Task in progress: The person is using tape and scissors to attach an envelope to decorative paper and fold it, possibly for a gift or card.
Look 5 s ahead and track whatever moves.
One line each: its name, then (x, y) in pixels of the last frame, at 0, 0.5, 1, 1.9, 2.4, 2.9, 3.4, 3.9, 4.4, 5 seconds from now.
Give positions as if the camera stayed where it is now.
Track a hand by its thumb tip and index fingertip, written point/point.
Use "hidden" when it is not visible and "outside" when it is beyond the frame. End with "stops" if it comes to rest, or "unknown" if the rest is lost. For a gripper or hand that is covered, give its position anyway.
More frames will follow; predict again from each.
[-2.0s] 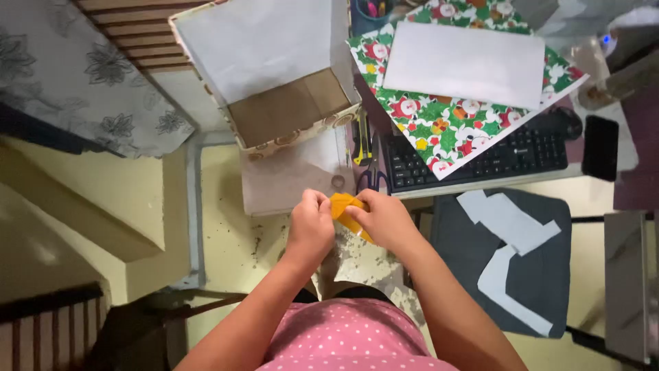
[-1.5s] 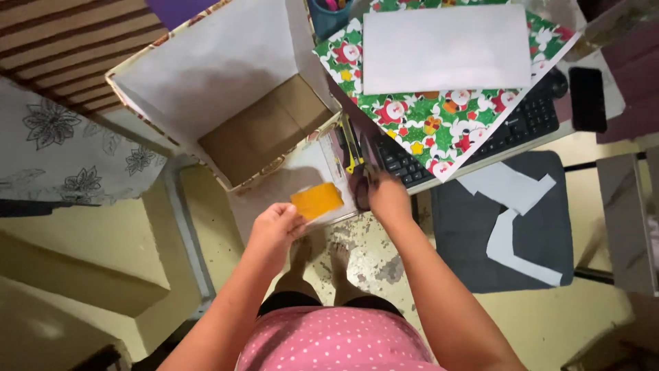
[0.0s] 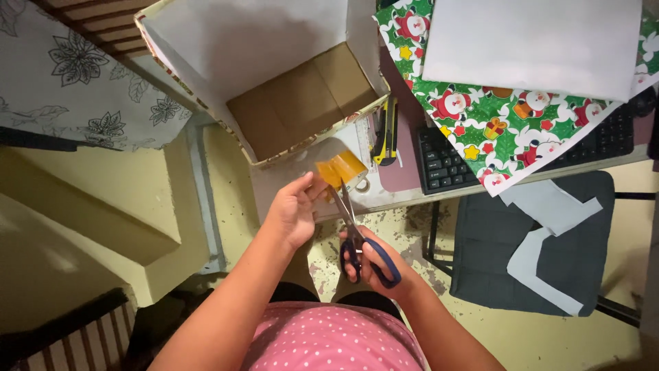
yellow tape roll: (348, 168) (345, 172) (347, 170) (346, 171) (328, 190) (322, 198) (319, 174) (312, 177) stops
blue-handled scissors: (357, 239) (346, 234) (345, 227) (356, 238) (403, 186) stops
piece of yellow tape: hidden hidden hidden (311, 185) (285, 178) (297, 179) (287, 187) (387, 190) outside outside
Santa-print wrapping paper: (520, 77) (520, 77) (520, 77) (520, 77) (520, 77) (520, 77) (520, 77) (520, 77) (520, 77) (496, 57)
left hand: (309, 176)/(321, 177) (309, 183)/(312, 184) (312, 182)/(319, 183) (300, 178)/(314, 173) (319, 196)/(282, 181) (315, 206)/(292, 179) (257, 195)/(277, 186) (358, 194)/(371, 187) (552, 98)/(553, 67) (539, 88)/(544, 52)
right hand: (367, 244)/(344, 234) (359, 237)/(333, 234) (360, 232)/(332, 226) (372, 244)/(342, 239) (397, 197)/(418, 176) (329, 220)/(340, 206) (310, 203)/(318, 196) (392, 193)/(397, 191) (650, 144)/outside (616, 74)/outside

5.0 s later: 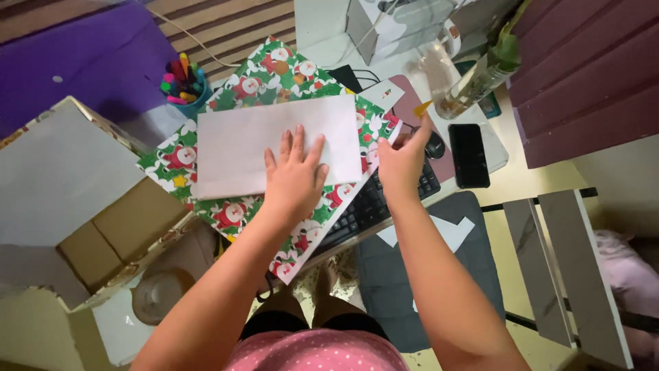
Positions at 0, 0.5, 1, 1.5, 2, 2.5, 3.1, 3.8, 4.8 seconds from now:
piece of yellow tape: (422, 108) (365, 103) (343, 103) (335, 127) (334, 133) (379, 84) (366, 83) (381, 90) (392, 130)
left hand: (325, 168)/(320, 137) (324, 179)/(322, 143) (324, 178)/(326, 147) (333, 184)/(323, 148) (335, 183)/(321, 149) (335, 184)/(322, 151) (334, 186)/(328, 149) (335, 183)/(327, 148) (337, 200)/(325, 136)
right hand: (380, 141)/(420, 109) (342, 148)/(368, 104) (332, 154)/(344, 109) (342, 125)/(340, 124) (338, 130)/(338, 132) (364, 107)/(376, 81) (343, 119)/(371, 84) (357, 130)/(384, 91) (355, 174)/(394, 137)

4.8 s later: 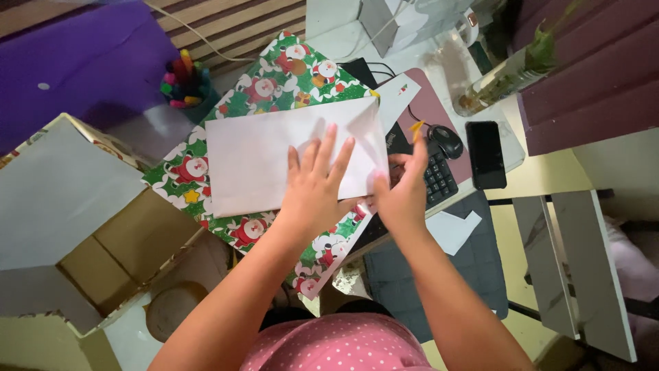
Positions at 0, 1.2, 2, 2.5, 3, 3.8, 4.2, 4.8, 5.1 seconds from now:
piece of yellow tape: (417, 128) hidden hidden hidden (359, 122) (371, 81) (342, 119) (329, 133) (355, 102)
left hand: (360, 204)/(348, 138) (361, 202)/(354, 148) (361, 202)/(354, 149) (353, 206)/(348, 152) (347, 193)/(338, 149) (361, 199)/(344, 149) stops
right hand: (378, 175)/(419, 135) (404, 154)/(385, 140) (401, 155)/(384, 140) (404, 154)/(393, 137) (358, 166)/(361, 125) (363, 146)/(378, 86) (356, 127)/(348, 115) (336, 130)/(340, 129) (363, 109)/(358, 100)

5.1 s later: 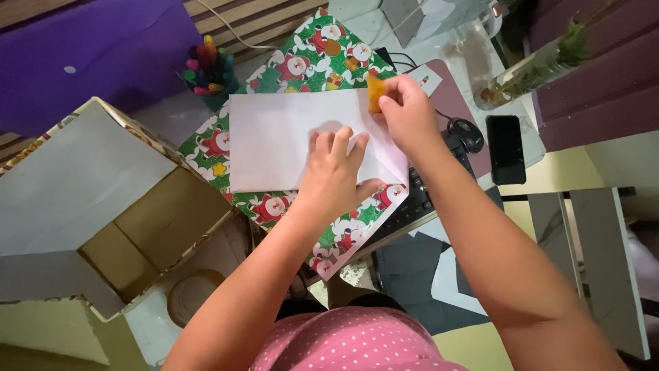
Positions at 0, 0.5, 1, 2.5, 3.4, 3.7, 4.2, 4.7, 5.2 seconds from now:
piece of yellow tape: (376, 92) (388, 61) (347, 91) (351, 133) (348, 128) (350, 133) (345, 130) (348, 124) (371, 121)
white envelope: (315, 140) (315, 140) (315, 140) (315, 140) (315, 140) (315, 140) (315, 140) (324, 133) (343, 144)
Santa-print wrapping paper: (314, 145) (313, 144) (313, 145) (316, 146) (317, 148) (317, 148) (317, 148) (323, 146) (346, 157)
left hand: (380, 186)/(363, 136) (382, 193)/(363, 141) (391, 199)/(371, 150) (389, 201)/(371, 159) (386, 198)/(371, 163) (387, 197)/(371, 166) (384, 193)/(370, 163) (260, 115)/(253, 101) (253, 165)/(251, 156)
right hand: (385, 99)/(379, 90) (380, 135)/(396, 65) (373, 139)/(357, 94) (357, 124)/(368, 97) (372, 160)/(340, 135) (366, 163)/(340, 128) (368, 156)/(344, 125) (390, 152)/(402, 140) (421, 142)/(418, 123)

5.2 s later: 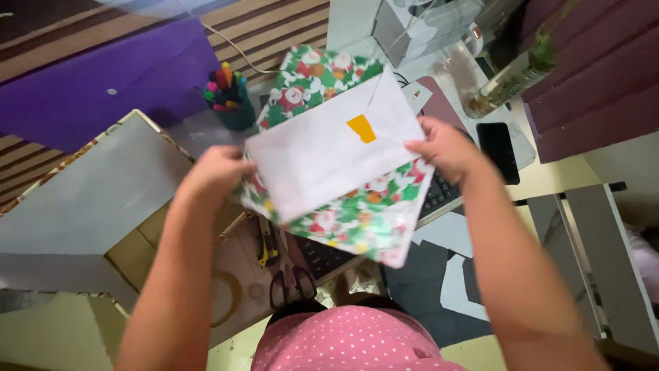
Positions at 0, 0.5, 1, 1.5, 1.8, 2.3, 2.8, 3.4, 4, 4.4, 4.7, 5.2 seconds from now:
piece of yellow tape: (361, 129) (323, 116) (304, 84) (295, 101) (297, 100) (179, 83) (76, 228) (116, 227) (350, 245) (385, 274) (389, 288) (393, 277)
white envelope: (335, 147) (316, 149) (310, 120) (302, 129) (306, 129) (207, 147) (90, 270) (121, 245) (341, 258) (366, 292) (369, 303) (374, 291)
Santa-print wrapping paper: (338, 160) (317, 155) (315, 133) (311, 140) (314, 140) (234, 146) (95, 275) (119, 250) (317, 251) (353, 290) (355, 299) (361, 286)
open cardboard box: (118, 216) (118, 216) (118, 216) (118, 216) (118, 216) (118, 216) (121, 157) (218, 139) (510, 263) (490, 313) (462, 299) (477, 287)
left hand: (253, 168)/(251, 161) (290, 220)/(293, 216) (291, 168)/(298, 165) (300, 179)/(306, 184) (304, 181)/(309, 185) (200, 232)/(208, 221) (76, 350)/(84, 330) (84, 347)/(90, 335) (264, 308)/(271, 296) (315, 326)/(313, 318) (321, 334)/(315, 331) (333, 324)/(324, 320)
right hand: (406, 146)/(404, 130) (363, 92)/(355, 79) (367, 72)/(364, 55) (343, 195)/(329, 184) (342, 193)/(328, 181) (273, 266)/(266, 260) (139, 244)/(141, 232) (230, 210)/(242, 198) (454, 299)/(452, 298) (451, 340)/(447, 333) (435, 333)/(430, 327) (439, 318)/(428, 312)

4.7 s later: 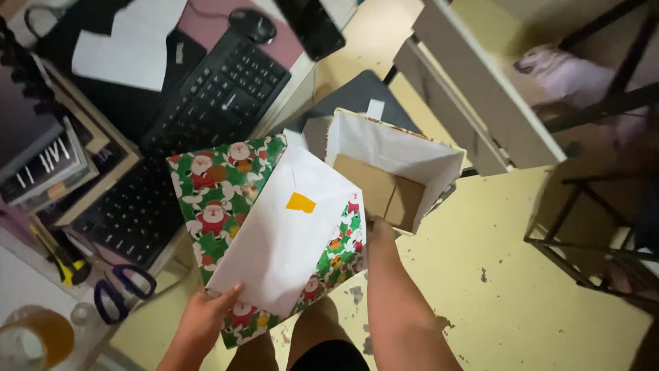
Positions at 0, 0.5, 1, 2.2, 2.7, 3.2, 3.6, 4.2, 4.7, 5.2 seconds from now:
yellow tape roll: (34, 340) (34, 340) hidden outside outside outside outside outside outside outside
blue-handled scissors: (113, 280) (113, 280) (113, 280) (113, 280) (113, 280) (113, 280) (113, 280) (138, 281) outside outside
piece of yellow tape: (301, 203) (298, 190) (188, 205) outside outside stops
white envelope: (284, 229) (283, 215) (181, 236) outside outside stops
Santa-print wrapping paper: (268, 232) (267, 217) (163, 244) outside outside stops
open cardboard box: (389, 173) (393, 156) stops
left hand: (237, 288)/(237, 285) (245, 272)/(240, 270) (151, 341)/(157, 326) outside/(65, 351) outside outside outside outside outside outside
right hand: (376, 215)/(371, 212) (369, 202)/(359, 202) (300, 223)/(292, 213) (7, 332)/(3, 316) outside outside outside/(9, 357) (139, 296)/(150, 263) outside outside

